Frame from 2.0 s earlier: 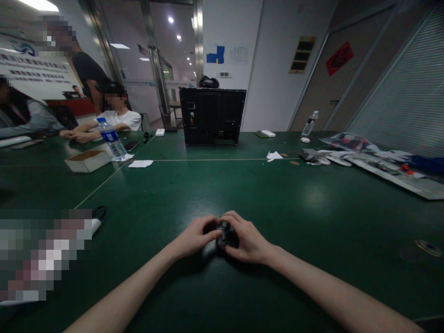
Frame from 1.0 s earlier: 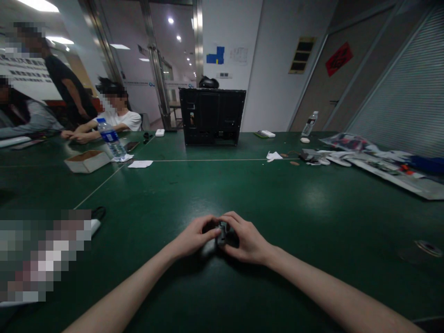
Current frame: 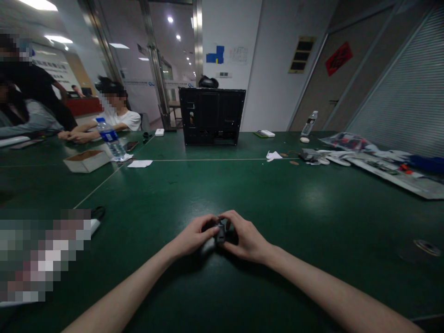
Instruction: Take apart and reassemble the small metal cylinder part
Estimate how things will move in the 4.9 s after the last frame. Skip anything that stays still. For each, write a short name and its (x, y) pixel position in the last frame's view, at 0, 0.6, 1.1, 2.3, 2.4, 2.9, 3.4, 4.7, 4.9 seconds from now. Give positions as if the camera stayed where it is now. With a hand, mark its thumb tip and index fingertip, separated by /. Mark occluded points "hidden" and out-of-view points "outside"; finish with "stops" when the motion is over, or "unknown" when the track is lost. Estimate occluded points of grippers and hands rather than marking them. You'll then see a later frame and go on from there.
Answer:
right hand: (223, 244)/(218, 221) (223, 244)/(219, 221) (225, 245)/(217, 221) (225, 227)/(225, 225) (225, 228)/(225, 225) (226, 229)/(224, 227) (225, 226)/(224, 225) (223, 229)/(224, 233) (224, 229)/(224, 231)

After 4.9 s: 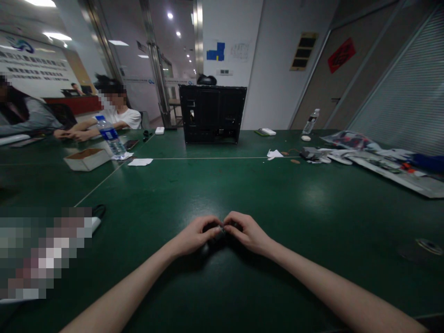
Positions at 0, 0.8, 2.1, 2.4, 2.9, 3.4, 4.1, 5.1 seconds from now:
short dark metal cylinder: (221, 232) (221, 233) (223, 228) (223, 228) (230, 224) (352, 204) (364, 212) (367, 217)
tiny metal insert: hidden hidden hidden (230, 230) (230, 230) (230, 231) (230, 231) (227, 221)
left hand: (221, 229)/(224, 232) (222, 230)/(225, 231) (223, 231)/(224, 223) (224, 232)/(222, 223) (211, 208)/(217, 218) (212, 210)/(218, 220) stops
right hand: (225, 227)/(225, 230) (226, 228)/(225, 228) (233, 232)/(229, 229) (231, 234)/(227, 223) (223, 231)/(222, 220) (342, 206)/(347, 200) (349, 209)/(362, 205) (228, 222)/(226, 224)

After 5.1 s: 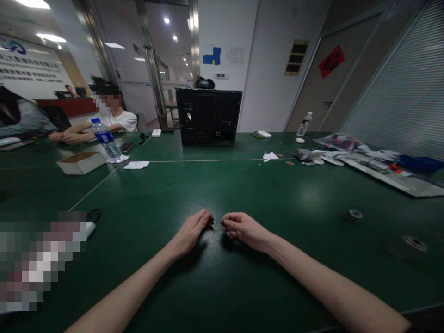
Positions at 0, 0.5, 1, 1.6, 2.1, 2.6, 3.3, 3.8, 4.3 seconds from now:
tiny metal insert: (223, 223) (220, 225) (219, 224) (219, 227) (219, 227) (217, 230) (215, 230) hidden hidden
right hand: (223, 224)/(222, 226) (223, 221)/(219, 227) (222, 225)/(218, 225) (222, 232)/(217, 226) (222, 233)/(218, 225) (221, 234)/(217, 227) (220, 236)/(215, 228) (247, 216)/(241, 215) (356, 211)/(355, 208)

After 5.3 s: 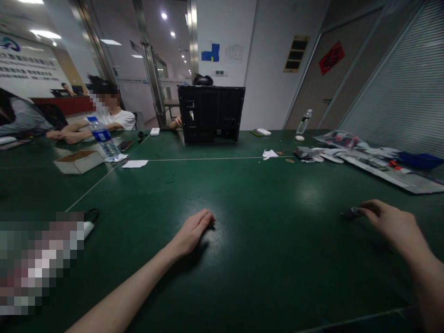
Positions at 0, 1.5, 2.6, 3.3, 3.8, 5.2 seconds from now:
taller silver metal cylinder: hidden (394, 232) (222, 235) (218, 233) stops
left hand: (211, 214)/(215, 225) (211, 214)/(215, 226) (215, 221)/(214, 228) (220, 238)/(216, 229) (220, 240)/(214, 229) (220, 233)/(219, 228)
right hand: (362, 210)/(362, 207) (379, 230)/(384, 227) (223, 250)/(214, 229) (220, 249)/(215, 233) (220, 245)/(214, 230) (221, 244)/(216, 217)

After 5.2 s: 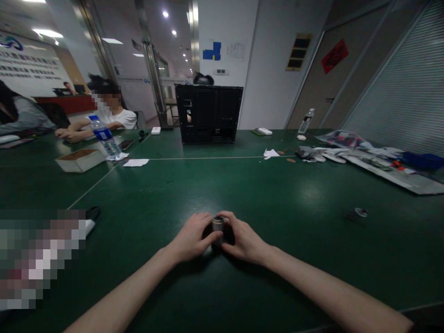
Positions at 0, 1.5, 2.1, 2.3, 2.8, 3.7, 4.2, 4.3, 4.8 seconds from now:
left hand: (221, 233)/(220, 228) (218, 222)/(219, 230) (214, 217)/(218, 230) (213, 216)/(217, 230) (219, 225)/(219, 227) (223, 238)/(223, 228) (220, 228)/(220, 223) (220, 227)/(220, 222) (218, 218)/(220, 232)
right hand: (221, 244)/(217, 217) (219, 247)/(214, 215) (217, 244)/(214, 226) (217, 241)/(214, 228) (221, 246)/(217, 215) (224, 244)/(216, 221) (219, 248)/(216, 215) (218, 249)/(215, 214) (218, 247)/(217, 217)

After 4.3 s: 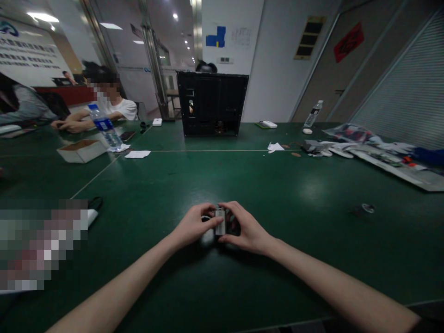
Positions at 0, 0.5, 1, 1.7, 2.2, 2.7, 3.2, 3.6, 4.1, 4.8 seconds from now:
left hand: (223, 219)/(223, 214) (221, 210)/(223, 224) (219, 210)/(216, 228) (223, 224)/(228, 221) (225, 223)/(235, 220) (225, 213)/(229, 214) (222, 212)/(226, 214) (226, 220)/(229, 216) (226, 220)/(233, 216) (226, 225)/(226, 215)
right hand: (221, 241)/(218, 206) (221, 239)/(220, 209) (222, 231)/(221, 210) (223, 243)/(219, 212) (222, 252)/(220, 213) (222, 245)/(223, 208) (223, 236)/(224, 207) stops

